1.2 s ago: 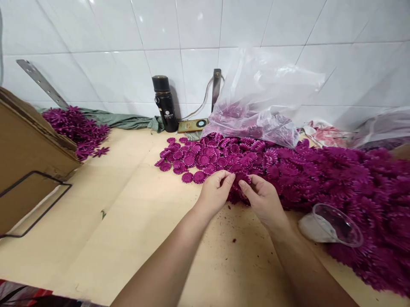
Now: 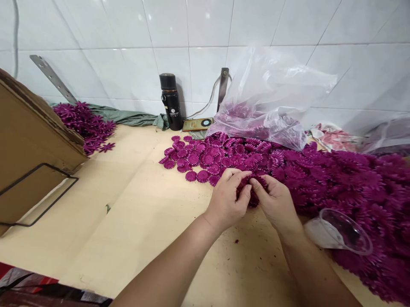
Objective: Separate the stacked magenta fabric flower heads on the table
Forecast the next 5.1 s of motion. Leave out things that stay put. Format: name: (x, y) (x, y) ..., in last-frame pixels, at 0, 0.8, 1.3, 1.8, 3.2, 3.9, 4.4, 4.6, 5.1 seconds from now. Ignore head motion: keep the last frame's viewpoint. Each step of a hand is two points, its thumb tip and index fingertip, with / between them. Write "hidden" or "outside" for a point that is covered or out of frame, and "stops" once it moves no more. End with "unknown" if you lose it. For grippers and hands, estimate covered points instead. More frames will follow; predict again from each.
left hand: (247, 187)/(253, 174) (247, 182)/(250, 181) (216, 164)/(215, 159) (227, 173)/(237, 167) (226, 167)/(230, 166) (248, 180)/(245, 181) (224, 171)/(223, 159) (224, 171)/(225, 156) (244, 186)/(249, 176)
right hand: (250, 179)/(249, 187) (250, 177)/(245, 191) (242, 183)/(241, 180) (254, 175)/(256, 190) (250, 179)/(250, 187) (243, 182)/(241, 193) (243, 184)/(239, 182) (246, 180)/(247, 184) (245, 180)/(245, 180)

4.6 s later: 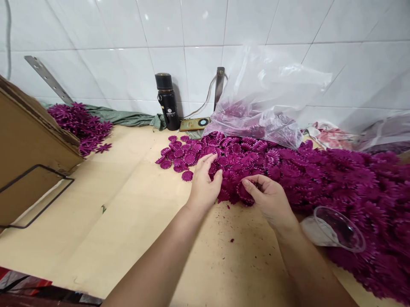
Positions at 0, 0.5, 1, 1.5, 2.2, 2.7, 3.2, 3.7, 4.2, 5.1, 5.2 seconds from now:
stack of magenta fabric flower heads: (246, 188) (243, 184) (244, 183) (234, 199) (239, 185) (240, 188) (244, 188) (241, 184) (235, 193) (243, 186) (243, 188)
left hand: (219, 170)/(220, 155) (239, 185)/(244, 175) (245, 187)/(250, 173) (200, 155)/(199, 156) (232, 175)/(240, 174) (239, 180)/(240, 181) (217, 169)/(219, 160) (242, 185)/(247, 176) (210, 162)/(212, 166) (241, 181)/(243, 182) (233, 173)/(231, 176)
right hand: (241, 179)/(242, 183) (240, 179)/(240, 179) (243, 177)/(243, 184) (226, 195)/(225, 194) (234, 185)/(235, 184) (239, 178)/(243, 193) (240, 178)/(239, 185) (241, 178)/(239, 186) (227, 191)/(230, 198) (242, 176)/(240, 190) (235, 182)/(236, 191)

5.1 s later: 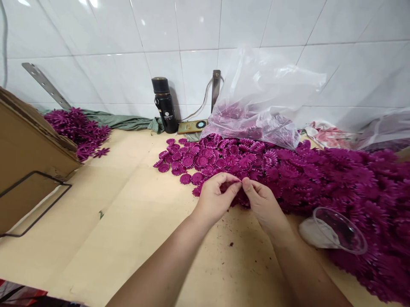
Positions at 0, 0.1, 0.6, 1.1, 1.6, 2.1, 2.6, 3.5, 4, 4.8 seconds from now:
stack of magenta fabric flower heads: (241, 188) (240, 190) (242, 191) (246, 187) (233, 196) (238, 192) (246, 187) (240, 189) (239, 187) (246, 187)
left hand: (239, 183)/(240, 184) (230, 175)/(228, 179) (221, 167)/(218, 168) (229, 175)/(230, 165) (221, 168)/(218, 176) (225, 171)/(223, 169) (224, 175)/(219, 159) (220, 176)/(224, 165) (241, 190)/(245, 184) (225, 174)/(233, 169)
right hand: (239, 179)/(238, 193) (232, 185)/(234, 194) (234, 186)/(234, 193) (246, 174)/(244, 190) (222, 193)/(225, 201) (230, 188)/(230, 192) (244, 176)/(245, 192) (236, 185)/(236, 188) (240, 179)/(243, 194) (240, 181)/(243, 190)

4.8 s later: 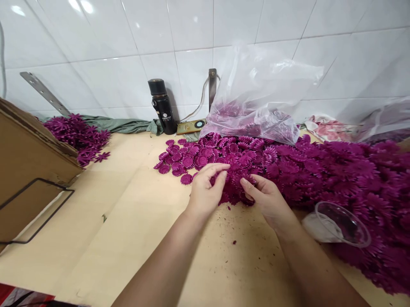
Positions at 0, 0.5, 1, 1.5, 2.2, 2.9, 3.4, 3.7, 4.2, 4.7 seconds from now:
stack of magenta fabric flower heads: (247, 185) (239, 183) (239, 187) (244, 184) (237, 186) (232, 183) (230, 179) (246, 184) (243, 182) (242, 187)
left hand: (225, 172)/(232, 167) (235, 184)/(241, 177) (236, 177)/(232, 181) (218, 173)/(219, 161) (231, 174)/(230, 178) (230, 178)/(227, 183) (235, 180)/(218, 186) (239, 177)/(228, 181) (222, 173)/(217, 159) (221, 175)/(228, 169)
right hand: (240, 179)/(244, 188) (237, 181)/(236, 186) (234, 186)/(239, 193) (237, 183)/(236, 182) (231, 189)/(231, 191) (230, 187)/(230, 192) (233, 184)/(232, 175) (242, 179)/(246, 179) (238, 180)/(239, 172) (237, 181)/(243, 182)

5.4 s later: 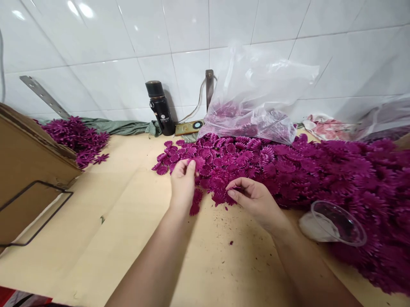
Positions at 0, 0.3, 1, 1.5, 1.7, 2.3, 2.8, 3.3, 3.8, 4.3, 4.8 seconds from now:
stack of magenta fabric flower heads: (231, 194) (233, 191) (239, 188) (232, 190) (244, 186) (235, 192) (238, 187) (239, 185) (236, 187) (242, 184) (235, 191)
single magenta fabric flower head: hidden hidden hidden hidden hidden (204, 165) (216, 172) hidden hidden hidden hidden
left hand: (196, 162)/(197, 166) (217, 174)/(221, 164) (241, 186)/(243, 182) (203, 163)/(202, 161) (220, 174)/(224, 168) (204, 163)/(206, 166) (204, 157)/(217, 166) (231, 179)/(233, 167) (233, 182)/(234, 183) (245, 188)/(242, 178) (196, 156)/(194, 164)
right hand: (226, 192)/(227, 191) (229, 188)/(228, 185) (236, 177)/(242, 190) (231, 189)/(234, 194) (238, 178)/(243, 189) (227, 191)/(231, 193) (232, 182)/(234, 185) (236, 177)/(242, 188) (234, 183)/(243, 191) (242, 177)/(250, 191) (231, 182)/(239, 193)

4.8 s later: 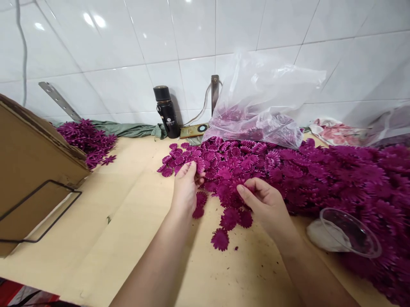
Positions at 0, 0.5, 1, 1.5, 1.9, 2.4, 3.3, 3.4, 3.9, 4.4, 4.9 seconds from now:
stack of magenta fabric flower heads: (241, 194) (238, 183) (237, 189) (253, 184) (247, 184) (244, 186) (242, 187) (240, 186) (248, 184) (243, 184) (240, 183)
left hand: (201, 159)/(199, 166) (238, 181)/(232, 185) (244, 182)/(228, 196) (219, 168)/(214, 169) (245, 188)/(244, 180) (233, 186)/(231, 191) (242, 189)/(240, 189) (238, 187)/(236, 194) (207, 166)/(206, 170) (241, 188)/(242, 186) (231, 183)/(231, 179)
right hand: (237, 186)/(245, 197) (241, 182)/(238, 180) (236, 187)/(236, 185) (253, 177)/(257, 178) (246, 179)/(252, 186) (250, 176)/(251, 189) (244, 182)/(248, 184) (241, 183)/(247, 187) (249, 180)/(254, 184) (243, 181)/(248, 179) (238, 183)/(238, 190)

